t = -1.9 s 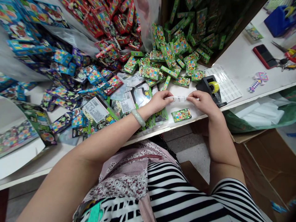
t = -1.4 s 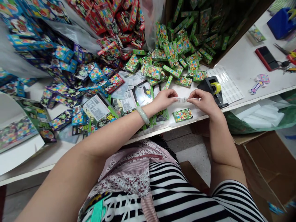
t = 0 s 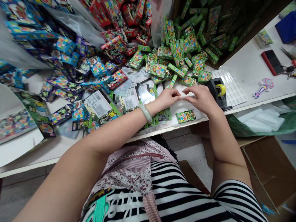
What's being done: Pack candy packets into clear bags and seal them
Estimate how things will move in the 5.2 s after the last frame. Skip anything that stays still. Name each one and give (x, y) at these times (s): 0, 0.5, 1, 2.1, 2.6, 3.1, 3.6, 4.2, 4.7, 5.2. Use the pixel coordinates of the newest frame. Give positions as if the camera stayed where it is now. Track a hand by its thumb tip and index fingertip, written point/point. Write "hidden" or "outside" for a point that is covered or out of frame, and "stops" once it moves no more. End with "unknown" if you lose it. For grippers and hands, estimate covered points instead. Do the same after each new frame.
white sticker strip: (183, 97) (177, 98) (183, 99) (183, 107) (158, 131) stops
green and black printed sleeve: (102, 108) (102, 108) (102, 108) (102, 108) (102, 108) (91, 145) (98, 164) (101, 161) (91, 149) (94, 118)
left hand: (182, 98)/(180, 100) (175, 100)/(173, 101) (173, 98)/(173, 99) (174, 101)/(174, 94) (93, 97)/(92, 97) (66, 125)/(64, 119) (81, 139)/(89, 137) (91, 138)/(83, 135) (58, 128)/(60, 121) (68, 128)/(61, 120)
right hand: (182, 97)/(182, 94) (178, 97)/(177, 95) (192, 97)/(192, 92) (217, 92)/(221, 93) (130, 131)/(137, 127) (55, 143)/(71, 139) (67, 150)/(82, 138) (79, 141)/(87, 131) (129, 98)/(129, 97) (162, 71)/(165, 69)

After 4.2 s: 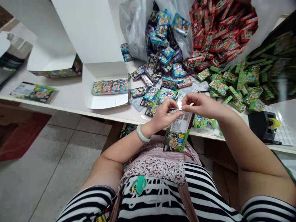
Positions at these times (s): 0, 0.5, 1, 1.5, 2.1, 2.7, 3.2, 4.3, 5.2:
green and black printed sleeve: (178, 131) (169, 120) (164, 102) (165, 107) (165, 106) (162, 108) (166, 114) (160, 109) (156, 106)
green candy packet: hidden hidden (222, 84) (196, 105) (195, 99) (189, 109) (189, 116) hidden hidden
red candy packet: (184, 82) (184, 82) (184, 82) (184, 82) (184, 82) (184, 82) (184, 82) (184, 83) (196, 92)
left hand: (183, 112)/(177, 108) (163, 98)/(163, 95) (151, 101)/(145, 94) (167, 119)/(170, 99) (165, 119)/(167, 94) (165, 121)/(166, 96) (165, 125)/(170, 102) (160, 120)/(159, 97) (156, 118)/(154, 96)
right hand: (178, 111)/(183, 107) (197, 98)/(196, 97) (223, 88)/(226, 87) (201, 97)/(199, 92) (194, 110)/(198, 87) (191, 117)/(184, 102) (193, 122)/(183, 111) (183, 82)/(190, 80) (194, 98)/(192, 88)

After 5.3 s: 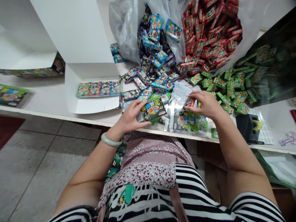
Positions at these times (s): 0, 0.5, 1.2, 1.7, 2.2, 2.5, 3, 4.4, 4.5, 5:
green and black printed sleeve: (150, 110) (151, 112) (156, 113) (152, 113) (153, 113) (152, 115) (155, 121) (151, 118) (153, 119) (133, 125)
red candy packet: (190, 103) (196, 115) (198, 116) (188, 118) (185, 116) (185, 115) (179, 122) hidden hidden hidden
left hand: (151, 123)/(149, 101) (151, 124)/(150, 103) (155, 126)/(156, 107) (151, 126)/(151, 106) (152, 126)/(153, 107) (152, 128)/(153, 108) (154, 133)/(158, 112) (153, 132)/(153, 110) (154, 132)/(154, 111) (135, 141)/(132, 117)
right hand: (186, 108)/(186, 99) (199, 110)/(205, 105) (195, 119)/(195, 111) (190, 103)/(190, 104) (194, 115)/(183, 107) (184, 121)/(187, 107) (182, 127)/(171, 116) (168, 113)/(167, 102) (167, 114)/(166, 104) (137, 93)/(137, 92)

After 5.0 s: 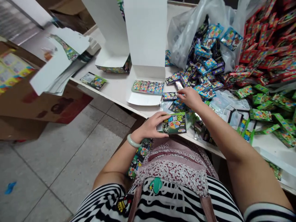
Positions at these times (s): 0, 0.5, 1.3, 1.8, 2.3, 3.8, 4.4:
green and black printed sleeve: (170, 123) (162, 118) (179, 121) (181, 124) (182, 120) (187, 124) (189, 127)
purple candy packet: (170, 96) (174, 90) (213, 116) (207, 127) hidden hidden hidden
blue candy packet: (200, 93) (200, 93) (200, 93) (200, 93) (200, 93) (225, 124) (218, 134)
left hand: (168, 138)/(172, 116) (162, 131)/(161, 110) (176, 133)/(181, 113) (178, 137)/(185, 116) (178, 134)/(182, 113) (182, 137)/(190, 116) (183, 140)/(193, 119)
right hand: (178, 96)/(177, 94) (176, 92)/(179, 90) (213, 124)/(214, 109) (208, 134)/(199, 119) (194, 126)/(190, 115) (220, 135)/(220, 118) (216, 141)/(207, 125)

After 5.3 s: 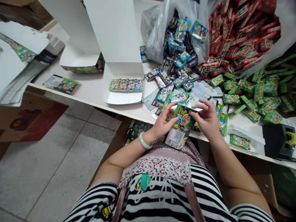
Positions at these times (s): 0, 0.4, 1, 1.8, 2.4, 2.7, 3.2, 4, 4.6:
white sticker strip: (250, 134) (250, 134) (250, 134) (250, 134) (250, 134) (247, 131) (238, 123) (246, 130) (255, 138)
green and black printed sleeve: (180, 126) (177, 131) (178, 133) (181, 132) (176, 128) (179, 129) (178, 128) (186, 132) (178, 130)
left hand: (178, 119)/(175, 104) (175, 123)/(173, 111) (178, 113)/(176, 112) (178, 113)/(178, 116) (172, 111)/(172, 108) (174, 113)/(176, 108) (176, 113)/(176, 108) (184, 115)/(182, 113) (184, 114)/(180, 112)
right hand: (190, 114)/(197, 102) (188, 118)/(187, 113) (187, 115)/(190, 116) (188, 118)/(189, 119) (238, 132)/(242, 124) (253, 133)/(251, 130) (248, 125)/(245, 123) (219, 115)/(218, 117) (181, 110)/(185, 112)

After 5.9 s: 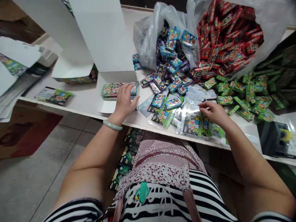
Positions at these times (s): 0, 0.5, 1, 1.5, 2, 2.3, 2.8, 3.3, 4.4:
small clear bag: (195, 94) (195, 93) (200, 94) (201, 94) stops
green and black printed sleeve: (191, 120) (191, 120) (191, 120) (189, 98) (185, 114) (183, 116) (185, 115) (181, 111) (181, 130)
left hand: (141, 97)/(137, 86) (183, 122)/(185, 112) (182, 122)/(182, 109) (185, 102)/(185, 101) (178, 113)/(181, 114) (173, 114)/(175, 115) (177, 119)/(178, 108) (171, 109)/(172, 112) (178, 117)/(174, 103)
right hand: (197, 110)/(196, 108) (188, 99)/(196, 89) (212, 92)/(215, 92) (187, 127)/(181, 117) (191, 105)/(192, 98) (190, 111)/(195, 108) (192, 114)/(186, 116) (186, 118)/(184, 107) (188, 131)/(190, 118)

